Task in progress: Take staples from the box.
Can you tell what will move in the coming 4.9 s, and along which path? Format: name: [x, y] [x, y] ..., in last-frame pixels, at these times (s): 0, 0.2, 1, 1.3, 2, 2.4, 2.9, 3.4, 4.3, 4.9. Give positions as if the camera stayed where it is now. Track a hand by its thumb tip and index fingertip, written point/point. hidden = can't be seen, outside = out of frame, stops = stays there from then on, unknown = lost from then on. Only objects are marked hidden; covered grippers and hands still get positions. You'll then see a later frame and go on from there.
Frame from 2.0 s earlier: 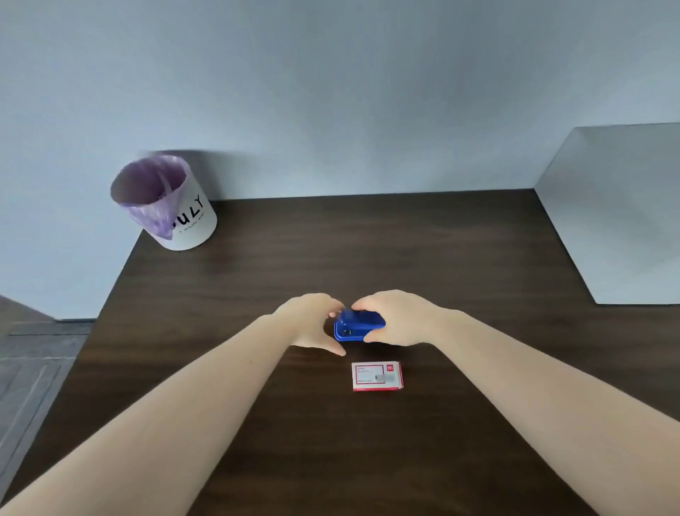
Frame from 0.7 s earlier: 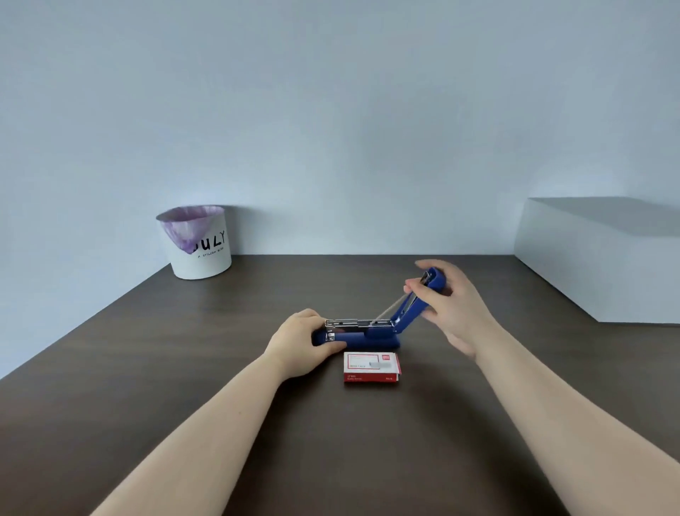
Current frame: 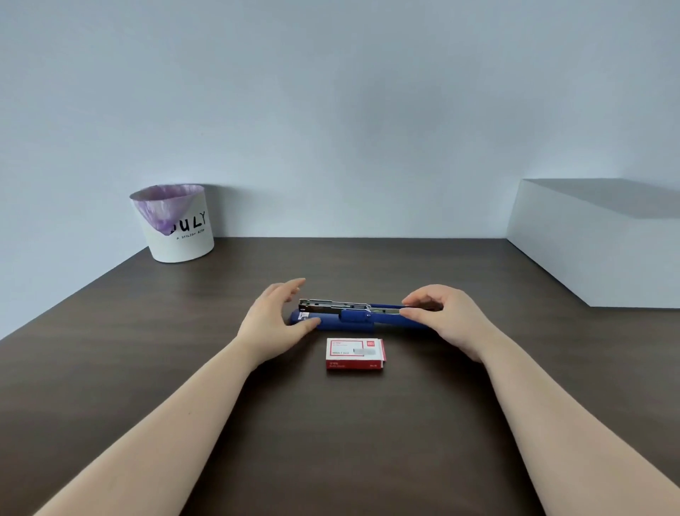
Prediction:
red and white staple box: [355, 353] [355, 353] [352, 344] [350, 338] [341, 336] [342, 338] [341, 336] [342, 338] [348, 345] [349, 346]
strip of metal staples: hidden hidden hidden hidden [380, 345] [380, 345] [379, 344] [400, 320] [396, 303] [394, 300]
left hand: [316, 319]/[304, 279] [304, 305]/[305, 297] [346, 365]/[342, 335] [340, 355]/[337, 326] [331, 353]/[331, 323] [333, 355]/[334, 323] [333, 352]/[333, 323] [332, 353]/[333, 323] [340, 362]/[341, 333] [342, 361]/[340, 333]
right hand: [403, 311]/[403, 303] [401, 308]/[401, 304] [366, 354]/[364, 332] [372, 363]/[364, 329] [388, 359]/[387, 332] [378, 343]/[377, 339] [379, 336]/[380, 346] [407, 307]/[402, 317] [398, 299]/[392, 295] [400, 306]/[388, 290]

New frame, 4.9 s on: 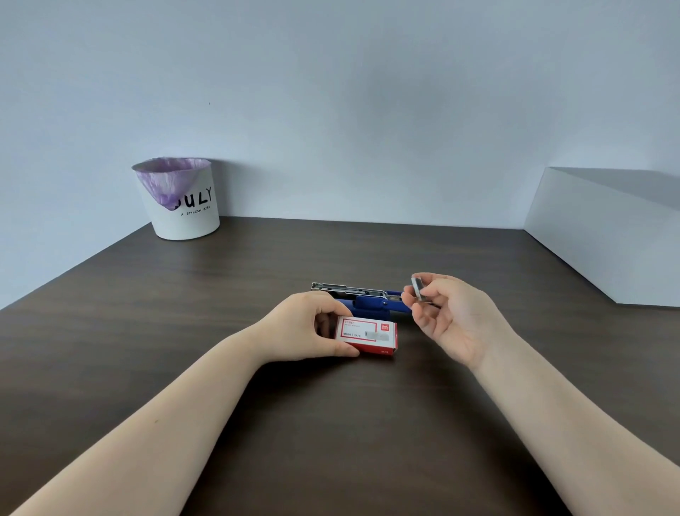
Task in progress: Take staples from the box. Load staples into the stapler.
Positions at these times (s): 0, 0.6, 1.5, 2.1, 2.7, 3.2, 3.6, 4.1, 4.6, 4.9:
blue stapler: [367, 303] [367, 303] [358, 303] [347, 307] [347, 306] [349, 305] [343, 307] [350, 307] [358, 305] [359, 304]
strip of metal staples: [416, 288] [403, 287] [366, 263] [347, 280] [348, 285] [346, 288] [328, 286] [335, 289] hidden hidden
left hand: [360, 350]/[358, 321] [359, 353]/[357, 322] [313, 294]/[310, 280] [319, 313]/[314, 291] [320, 310]/[316, 290] [318, 315]/[315, 292] [318, 316]/[316, 293] [317, 312]/[315, 294] stops
right hand: [423, 295]/[411, 277] [397, 281]/[386, 273] [351, 266]/[353, 256] [341, 285]/[328, 262] [343, 290]/[332, 276] [357, 278]/[353, 283] [343, 286]/[346, 301] [350, 293]/[346, 295] [372, 312]/[376, 283] [405, 310]/[416, 295]

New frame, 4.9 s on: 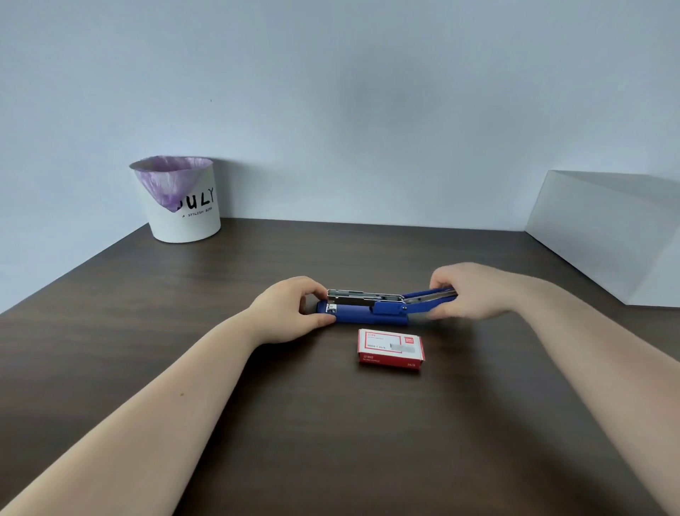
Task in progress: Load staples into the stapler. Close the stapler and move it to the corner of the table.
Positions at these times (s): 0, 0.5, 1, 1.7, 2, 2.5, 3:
blue stapler: [374, 309] [363, 304] [381, 298] [524, 266] [533, 248] [538, 233] [550, 233]
left hand: [335, 315]/[330, 296] [329, 316]/[324, 297] [324, 290]/[322, 273] [472, 268]/[470, 269] [490, 260]/[479, 263] [490, 252]/[480, 256] [500, 259]/[490, 263]
right hand: [425, 315]/[435, 299] [352, 284]/[340, 239] [390, 300]/[390, 286] [542, 274]/[544, 279] [541, 253]/[548, 260] [553, 242]/[551, 242] [545, 248]/[548, 249]

